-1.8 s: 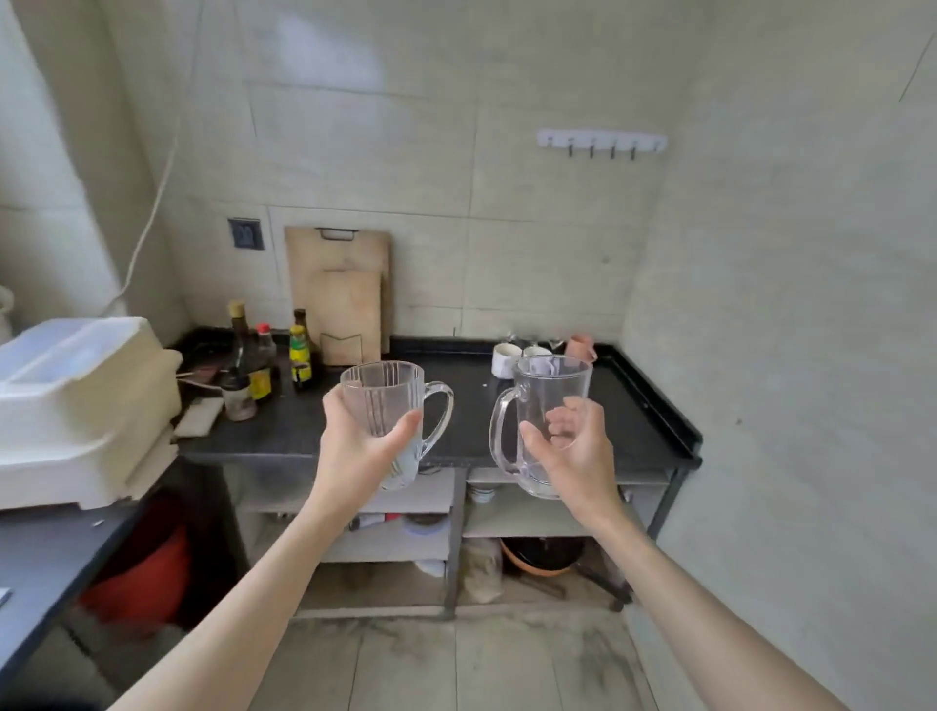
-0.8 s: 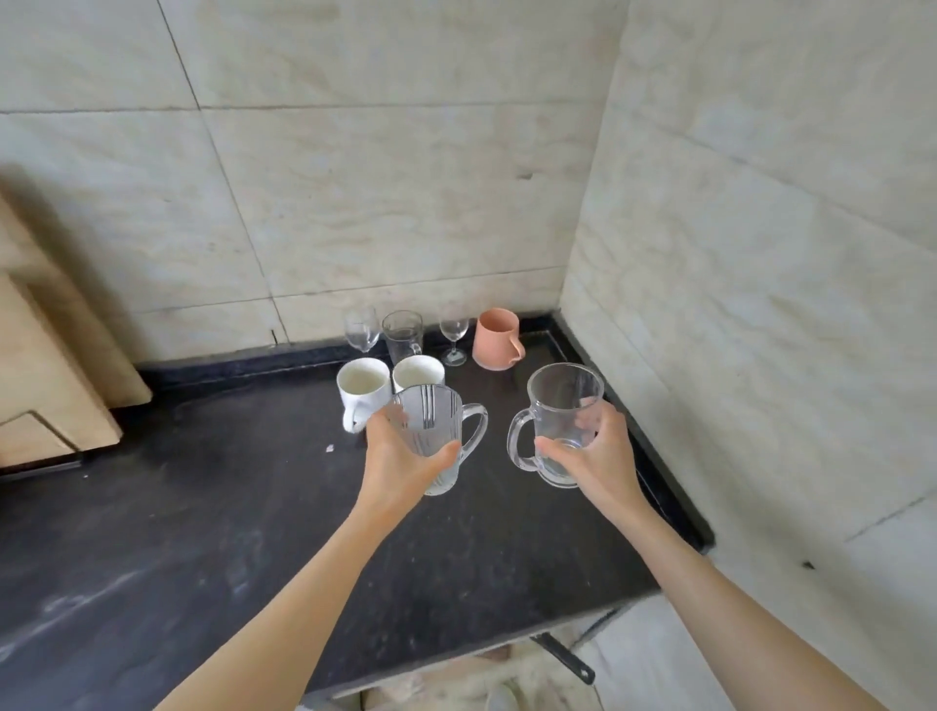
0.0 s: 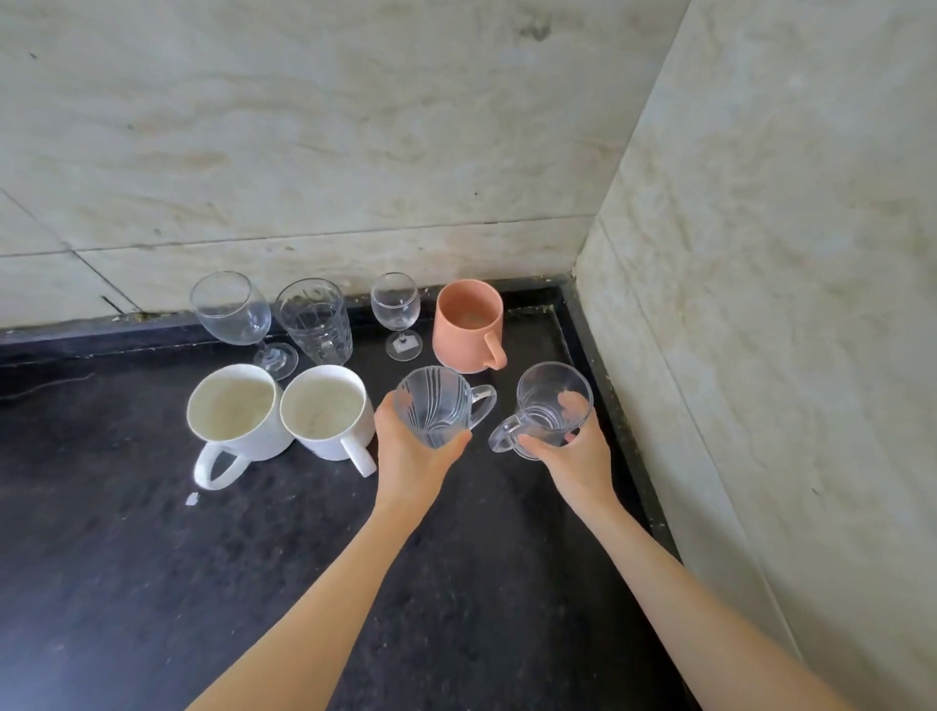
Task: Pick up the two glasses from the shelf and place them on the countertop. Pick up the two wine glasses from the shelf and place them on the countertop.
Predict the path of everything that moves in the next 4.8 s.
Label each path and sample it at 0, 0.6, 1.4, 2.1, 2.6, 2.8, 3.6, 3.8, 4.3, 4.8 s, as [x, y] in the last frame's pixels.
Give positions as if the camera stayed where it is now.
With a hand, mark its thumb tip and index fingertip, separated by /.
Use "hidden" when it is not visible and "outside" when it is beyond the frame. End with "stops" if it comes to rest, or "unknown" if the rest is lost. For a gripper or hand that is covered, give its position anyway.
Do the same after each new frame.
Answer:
left hand: [468, 431]/[411, 387] [474, 431]/[431, 382] [56, 551]/outside unknown
right hand: [513, 430]/[562, 387] [513, 420]/[558, 379] [174, 491]/[233, 333] unknown

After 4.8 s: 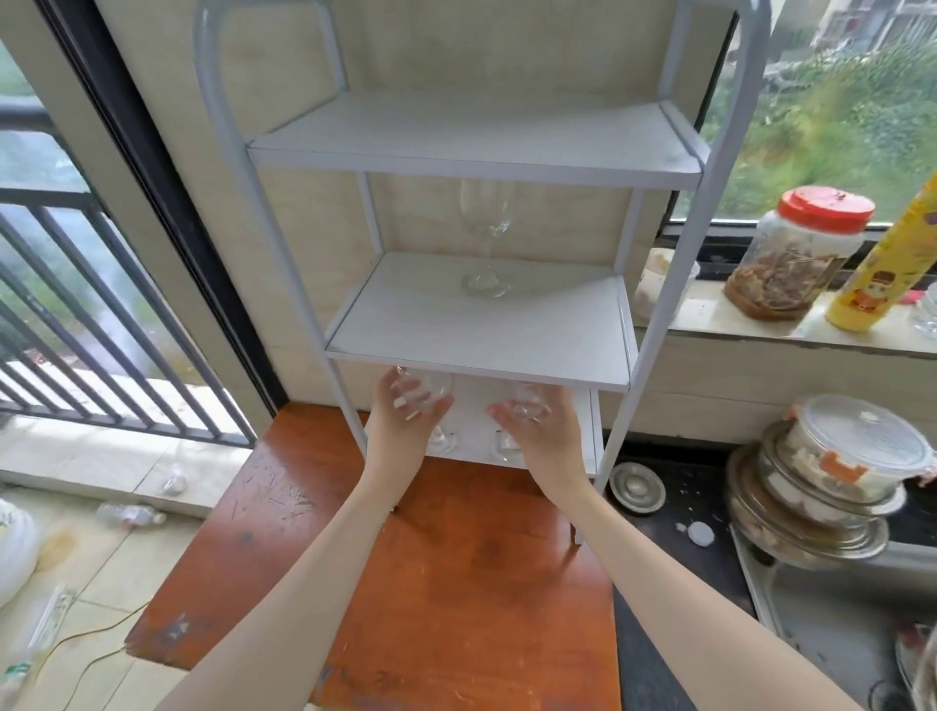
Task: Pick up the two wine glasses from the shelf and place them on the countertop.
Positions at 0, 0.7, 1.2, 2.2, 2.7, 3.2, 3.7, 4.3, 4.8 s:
small wine glass: [427, 406] [588, 707] hidden hidden hidden hidden hidden hidden hidden
small wine glass: [523, 418] outside hidden hidden hidden hidden hidden hidden hidden
left hand: [449, 393]/[409, 367] outside/[614, 624] unknown
right hand: [485, 406]/[515, 386] outside unknown

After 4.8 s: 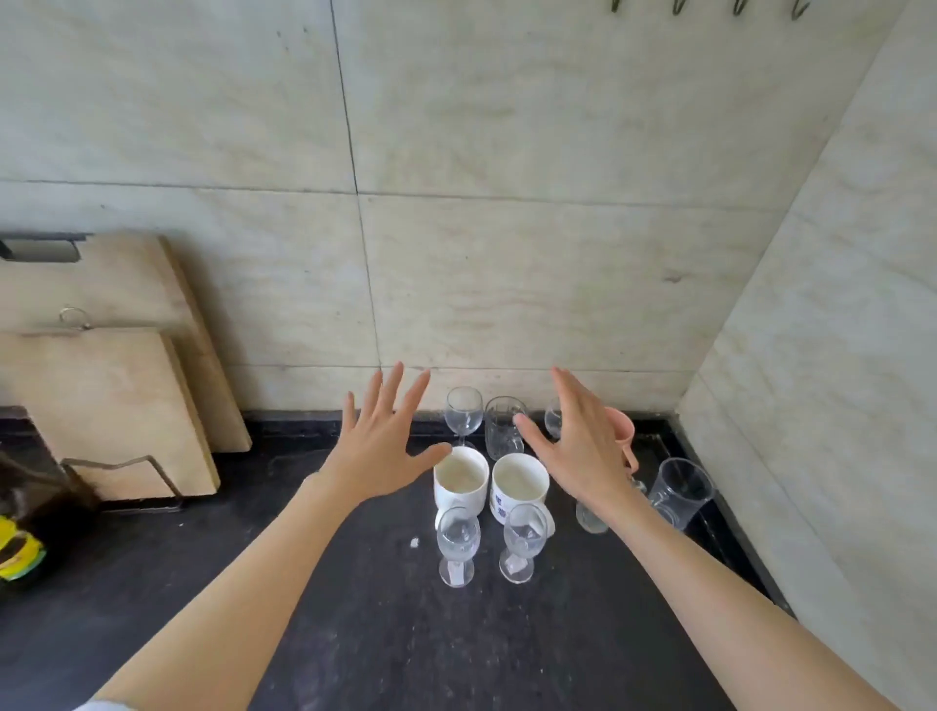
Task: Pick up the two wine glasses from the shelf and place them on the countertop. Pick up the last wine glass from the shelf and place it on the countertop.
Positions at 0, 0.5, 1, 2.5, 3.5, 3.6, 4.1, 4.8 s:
left hand: [450, 440]/[424, 361] outside unknown
right hand: [517, 414]/[553, 364] outside unknown

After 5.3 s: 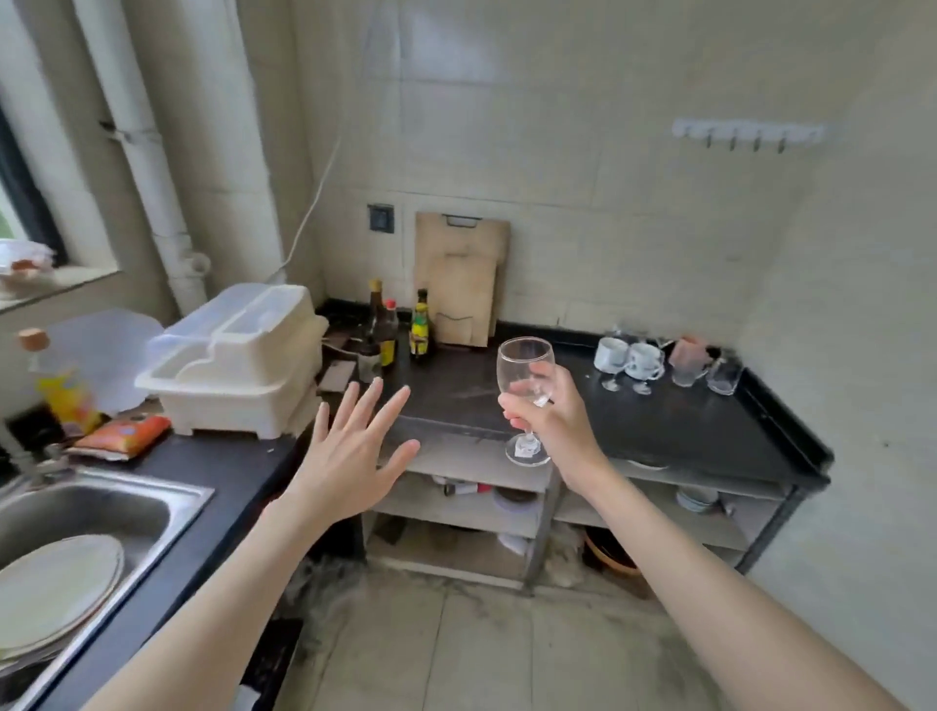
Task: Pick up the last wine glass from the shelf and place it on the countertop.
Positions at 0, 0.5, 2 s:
larger wine glass: [527, 394] [647, 339] [677, 364]
left hand: [416, 437]/[407, 378] [562, 362]/[558, 330] [616, 407]/[601, 392]
right hand: [500, 393]/[524, 365] [627, 339]/[645, 328] [664, 377]/[676, 371]

